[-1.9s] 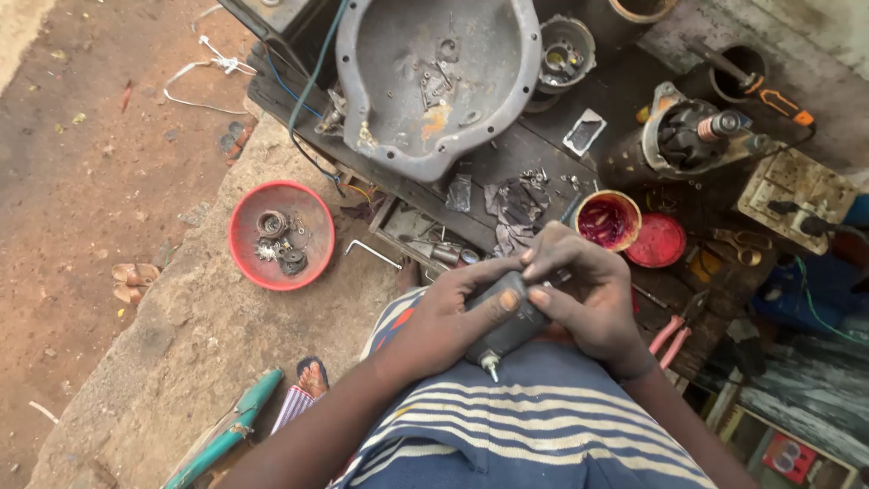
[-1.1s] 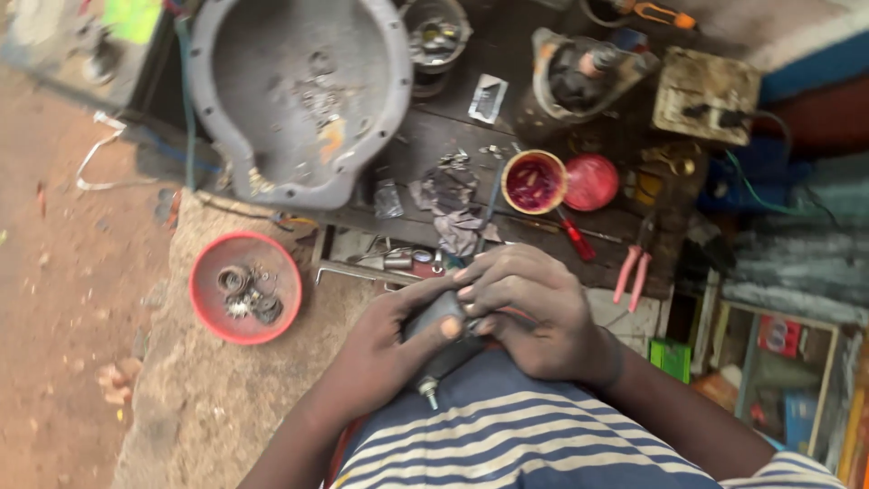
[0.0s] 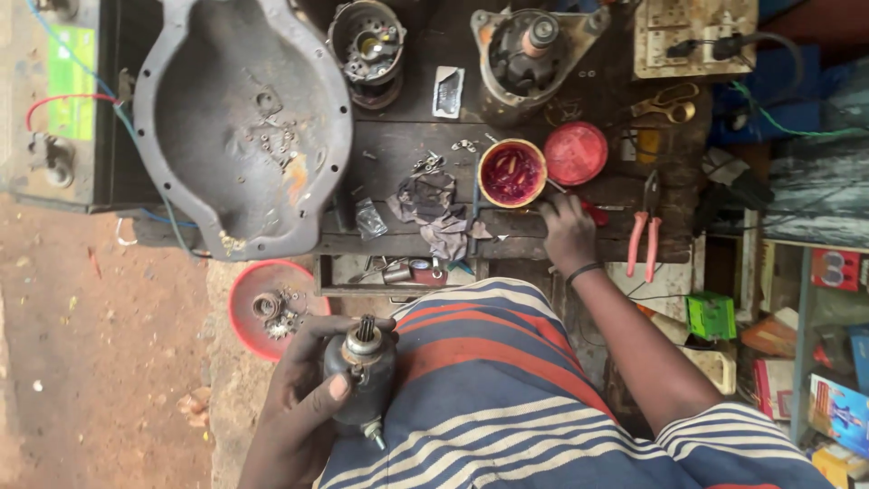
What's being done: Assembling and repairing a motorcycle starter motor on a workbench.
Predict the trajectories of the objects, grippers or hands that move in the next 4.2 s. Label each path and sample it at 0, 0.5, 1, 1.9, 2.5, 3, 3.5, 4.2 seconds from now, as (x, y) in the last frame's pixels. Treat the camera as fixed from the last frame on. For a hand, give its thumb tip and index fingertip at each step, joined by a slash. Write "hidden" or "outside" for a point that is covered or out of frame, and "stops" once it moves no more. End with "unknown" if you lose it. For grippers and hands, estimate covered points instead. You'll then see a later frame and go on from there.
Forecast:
small black starter motor: (361, 378) (372, 373) (372, 381) (416, 436) (406, 427) stops
long T-handle socket wrench: (538, 208) (540, 212) (488, 194) (676, 270) (657, 230) (659, 219) (660, 230) (672, 233)
left hand: (342, 380)/(355, 328) (362, 372)/(369, 323) (366, 368)/(384, 322) (433, 420)/(465, 379) (416, 408)/(450, 367) (420, 405)/(455, 362) (421, 405)/(454, 364) (427, 410)/(459, 372)
right hand: (551, 220)/(540, 206) (556, 216)/(548, 202) (542, 256)/(541, 243) (724, 280)/(712, 278) (694, 241)/(660, 204) (696, 237)/(668, 194) (699, 246)/(667, 196) (697, 264)/(666, 274)

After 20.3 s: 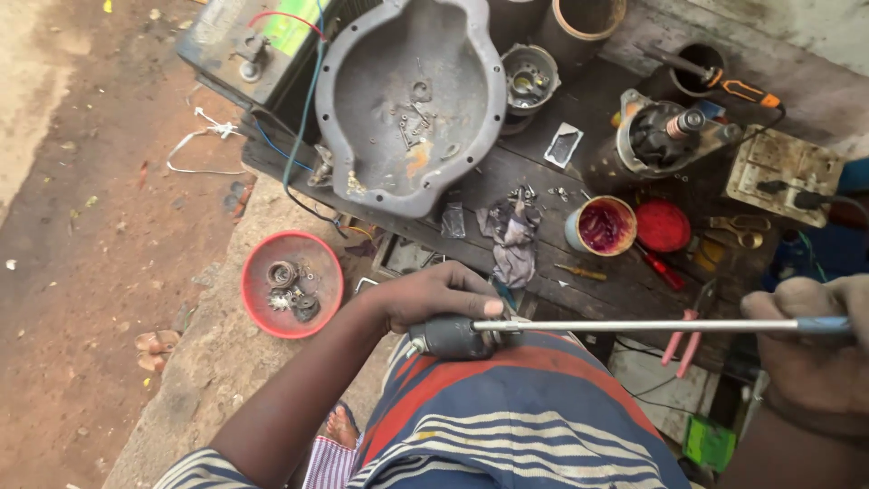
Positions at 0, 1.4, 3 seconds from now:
small black starter motor: (458, 337) (459, 359) (471, 351)
long T-handle socket wrench: (672, 325) (643, 236) (646, 228)
left hand: (493, 310)/(502, 327) (488, 312)/(495, 332) (491, 312)/(496, 307)
right hand: outside (749, 183)/(738, 191) (762, 183)/(744, 186)

